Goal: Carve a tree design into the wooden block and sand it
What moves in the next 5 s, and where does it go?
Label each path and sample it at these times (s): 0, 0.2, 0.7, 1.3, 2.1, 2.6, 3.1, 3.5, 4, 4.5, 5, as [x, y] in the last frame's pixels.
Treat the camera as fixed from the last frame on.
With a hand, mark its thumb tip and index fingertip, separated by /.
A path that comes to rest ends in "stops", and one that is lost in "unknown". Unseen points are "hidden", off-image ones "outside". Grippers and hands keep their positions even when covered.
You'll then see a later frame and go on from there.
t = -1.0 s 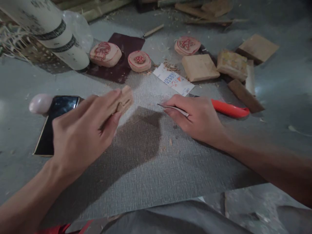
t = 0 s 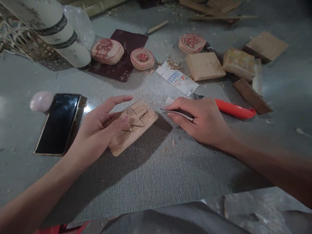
wooden block with carved tree: [133, 126] [133, 126] [132, 125] [135, 121] [137, 120] [135, 119] stops
small folded sandpaper piece: [174, 109] [174, 112] [173, 114] [171, 114] [171, 114] [164, 114] stops
right hand: [168, 115]/[167, 117] [167, 118]/[167, 118] [167, 121]/[167, 120] [167, 121]/[165, 119] [166, 122]/[166, 120] [177, 109]/[168, 106] [184, 114]/[169, 109] [186, 115]/[169, 110] [186, 115]/[169, 111] [189, 114]/[171, 112] [185, 115]/[170, 110]

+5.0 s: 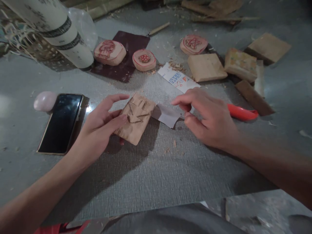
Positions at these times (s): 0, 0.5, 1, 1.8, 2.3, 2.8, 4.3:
wooden block with carved tree: [136, 119] [136, 119] [125, 109] [121, 111] [132, 118] [136, 118] [138, 120]
orange utility knife: [233, 111] [233, 111] [221, 108] [230, 111] [183, 123] [172, 137] [169, 140]
left hand: [130, 115]/[130, 99] [131, 114]/[130, 99] [132, 119]/[126, 90] [132, 118]/[123, 91] [149, 142]/[135, 102] [150, 144]/[126, 92] [154, 144]/[132, 95]
right hand: [186, 116]/[172, 110] [190, 113]/[176, 110] [203, 92]/[211, 89] [212, 106]/[226, 106] [177, 125]/[174, 120] [169, 139]/[171, 139] [169, 139]/[173, 145]

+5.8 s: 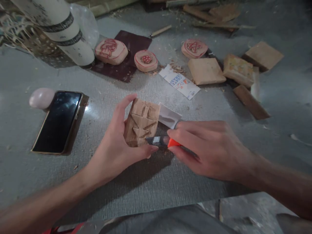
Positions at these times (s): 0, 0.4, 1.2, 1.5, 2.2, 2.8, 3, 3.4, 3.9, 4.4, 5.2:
wooden block with carved tree: [142, 123] [143, 124] [140, 124] [138, 126] [138, 127] [138, 127] [139, 120] [139, 122] [154, 159] [140, 138] [142, 136]
orange utility knife: [174, 142] [172, 142] [175, 138] [183, 130] [176, 137] [178, 133] [185, 125] [190, 140] [184, 139] [173, 139] [168, 149]
left hand: [157, 148]/[138, 98] [158, 146]/[139, 100] [157, 143]/[136, 98] [152, 132]/[132, 97] [139, 122]/[130, 97] [140, 122]/[129, 95] [139, 118]/[137, 99] [150, 130]/[145, 113] [156, 167]/[167, 140] [163, 158]/[150, 115] [167, 156]/[155, 123]
right hand: [172, 141]/[175, 147] [171, 141]/[172, 143] [173, 138]/[175, 142] [179, 129]/[177, 130] [173, 136]/[173, 138] [174, 133]/[173, 134] [177, 128]/[176, 124] [172, 144]/[171, 137] [174, 138]/[166, 135] [172, 141]/[169, 139] [167, 150]/[165, 146]

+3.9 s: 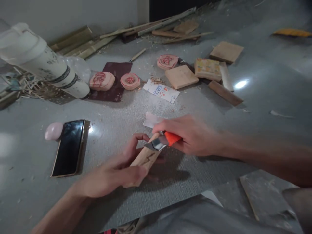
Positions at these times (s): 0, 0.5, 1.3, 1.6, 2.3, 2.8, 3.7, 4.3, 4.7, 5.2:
wooden block with carved tree: [145, 159] [133, 145] [135, 143] [136, 144] [138, 150] [138, 155] [126, 150] [129, 144] stops
orange utility knife: [172, 138] [163, 140] [161, 150] [161, 150] [159, 149] [160, 149] [170, 108] [169, 107] [164, 112] [158, 112]
left hand: [146, 165]/[155, 143] [153, 158]/[139, 125] [158, 155]/[143, 131] [158, 154]/[143, 132] [156, 152]/[144, 134] [157, 159]/[147, 136] [126, 145]/[120, 123] [135, 153]/[126, 123] [137, 136]/[129, 123] [139, 151]/[131, 122]
right hand: [161, 139]/[156, 138] [161, 142]/[160, 141] [157, 151]/[159, 148] [157, 150]/[159, 148] [156, 149]/[161, 147] [155, 146]/[161, 144] [184, 88]/[173, 88] [174, 104]/[171, 110] [167, 103]/[165, 109] [152, 125]/[160, 117]

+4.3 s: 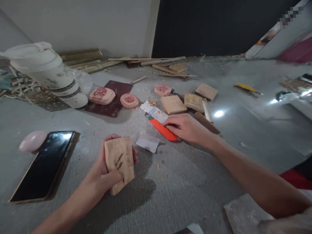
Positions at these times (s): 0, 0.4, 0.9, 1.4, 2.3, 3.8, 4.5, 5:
orange utility knife: [162, 129] [158, 133] [153, 133] [155, 132] stops
wooden-handled carving chisel: [139, 80] [139, 80] [139, 80] [139, 80] [135, 82] [142, 156] [142, 157] [140, 158]
left hand: [126, 174]/[120, 140] [130, 155]/[124, 140] [130, 172]/[125, 140] [128, 165]/[121, 137] [128, 164]/[132, 148] [134, 168]/[127, 132] [135, 168]/[130, 134] [135, 170]/[132, 139]
right hand: [166, 126]/[163, 131] [161, 125]/[159, 130] [144, 144]/[153, 137] [151, 129]/[156, 132] [131, 83]/[132, 75] [143, 158]/[146, 161] [142, 158]/[148, 164] [140, 161]/[149, 167]

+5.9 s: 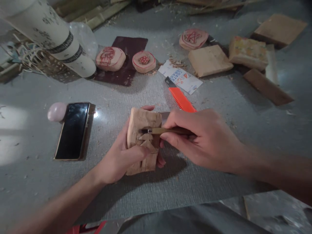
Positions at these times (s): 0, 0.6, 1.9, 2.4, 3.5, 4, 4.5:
wooden block with carved tree: [144, 140] [145, 136] [143, 138] [140, 130] hidden hidden [134, 129]
wooden-handled carving chisel: [165, 131] [166, 134] [162, 120] [162, 135] [157, 143] [155, 146] [156, 143]
left hand: [157, 150]/[150, 108] [159, 144]/[156, 127] [156, 147]/[148, 110] [164, 149]/[143, 101] unknown
right hand: [165, 132]/[177, 140] [165, 137]/[179, 144] [161, 123]/[169, 132] [166, 138]/[173, 143] [156, 149]/[165, 156] [156, 149]/[166, 157] [157, 146]/[166, 154]

